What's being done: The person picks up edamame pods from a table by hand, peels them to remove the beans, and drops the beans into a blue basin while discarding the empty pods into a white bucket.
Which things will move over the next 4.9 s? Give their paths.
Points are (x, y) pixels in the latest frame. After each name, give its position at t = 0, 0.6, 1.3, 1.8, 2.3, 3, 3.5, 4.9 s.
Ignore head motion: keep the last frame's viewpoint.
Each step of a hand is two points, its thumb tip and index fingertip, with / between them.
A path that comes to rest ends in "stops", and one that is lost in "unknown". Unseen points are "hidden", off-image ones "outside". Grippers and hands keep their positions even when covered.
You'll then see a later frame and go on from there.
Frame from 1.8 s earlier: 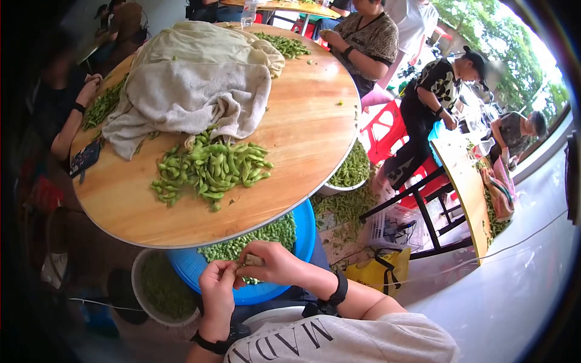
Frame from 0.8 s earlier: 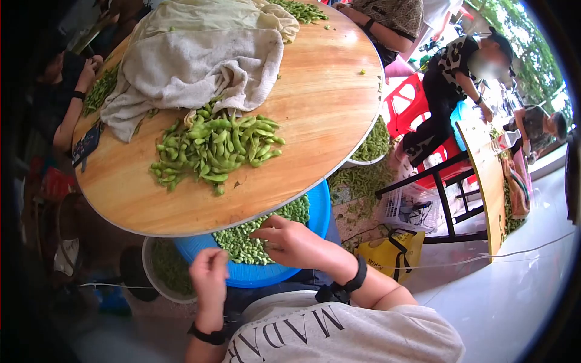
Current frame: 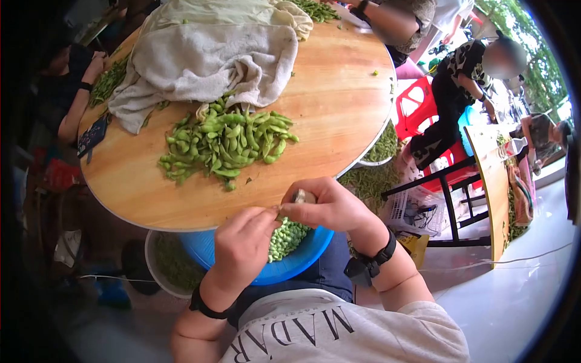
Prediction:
green edamame pod: (277, 211) (263, 237) (270, 246) (263, 248) (254, 242) (260, 240) (248, 248) hidden
left hand: (271, 223)/(274, 209) (259, 241)/(253, 236) (265, 241)/(264, 245) (259, 243)/(262, 249) (253, 244)/(253, 241) (249, 238)/(253, 240) (246, 247)/(240, 241) (243, 229)/(245, 219)
right hand: (288, 206)/(287, 211) (268, 225)/(263, 242) (277, 252)/(287, 251) (272, 255)/(275, 244) (269, 238)/(279, 239) (262, 238)/(263, 244) (255, 250)/(260, 242) (273, 165)/(280, 163)

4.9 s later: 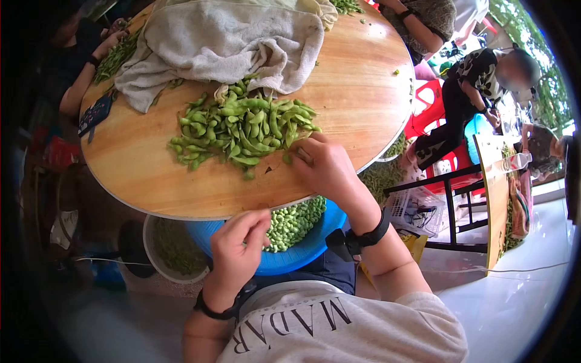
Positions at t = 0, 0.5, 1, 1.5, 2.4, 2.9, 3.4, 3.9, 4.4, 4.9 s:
green edamame pod: (288, 155) (272, 207) (274, 240) (263, 243) (187, 258) hidden hidden hidden hidden hidden
short green edamame pod: (249, 173) (249, 173) (249, 173) (249, 173) (249, 173) (253, 200) (218, 230) (252, 238) (262, 248) (261, 245)
left hand: (263, 222)/(266, 211) (273, 214)/(273, 201) (274, 244)/(270, 237) (262, 248)/(263, 246) (192, 262)/(183, 251) (238, 215)/(243, 210) (219, 233)/(220, 226) (251, 245)/(250, 231) (263, 257)/(258, 251) (253, 247)/(259, 246)
right hand: (296, 157)/(304, 155) (282, 210)/(280, 204) (275, 226)/(277, 245) (266, 241)/(270, 252) (290, 238)/(286, 231) (262, 203)/(258, 193) (262, 181)/(265, 170) (257, 226)/(254, 249) (262, 243)/(267, 259) (263, 253)/(271, 257)

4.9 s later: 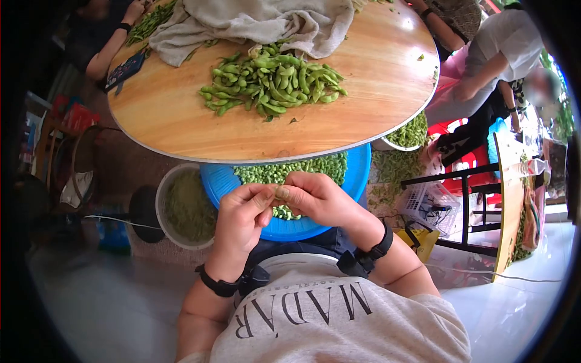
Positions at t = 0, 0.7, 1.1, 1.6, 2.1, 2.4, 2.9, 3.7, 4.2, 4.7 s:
green edamame pod: hidden hidden (269, 111) (263, 149) (284, 170) (289, 183) (288, 179) (280, 201) (203, 200) hidden
left hand: (269, 187)/(275, 189) (262, 190)/(266, 197) (182, 208)/(176, 207) (262, 164)/(256, 138) (283, 182)/(286, 165) (285, 190)/(286, 175) (286, 187)/(284, 177) (278, 192)/(284, 202) (203, 207)/(198, 190) (296, 154)/(303, 136)
right hand: (278, 193)/(286, 203) (275, 198)/(275, 188) (275, 117)/(286, 111) (284, 135)/(282, 138) (300, 158)/(288, 183) (296, 165)/(287, 189) (295, 166)/(291, 188) (288, 206)/(292, 196) (324, 156)/(326, 147) (366, 106)/(365, 108)

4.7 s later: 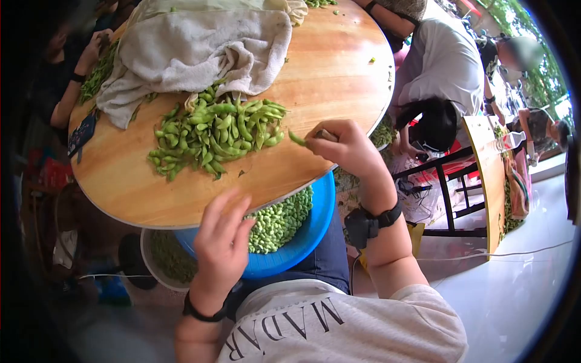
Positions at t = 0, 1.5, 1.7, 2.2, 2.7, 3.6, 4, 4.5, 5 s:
green edamame pod: (297, 139) (257, 240) (253, 241) (247, 253) (244, 257) hidden hidden hidden hidden
green edamame pod: hidden hidden hidden hidden hidden (280, 134) (256, 209) (240, 236) (242, 242)
left hand: (245, 217)/(247, 201) (255, 246)/(253, 240) (250, 246)/(254, 242) (235, 246)/(242, 249) (239, 252)/(243, 255) (240, 238)/(239, 227) (260, 219)/(255, 199) (244, 245)/(240, 231) (242, 249)/(236, 243)
right hand: (312, 143)/(311, 143) (260, 230)/(261, 244) (259, 240)/(266, 250) (254, 268)/(262, 255) (249, 266)/(249, 252) (287, 133)/(286, 129) (274, 202)/(270, 203) (258, 226)/(254, 241) (242, 240)/(248, 251)

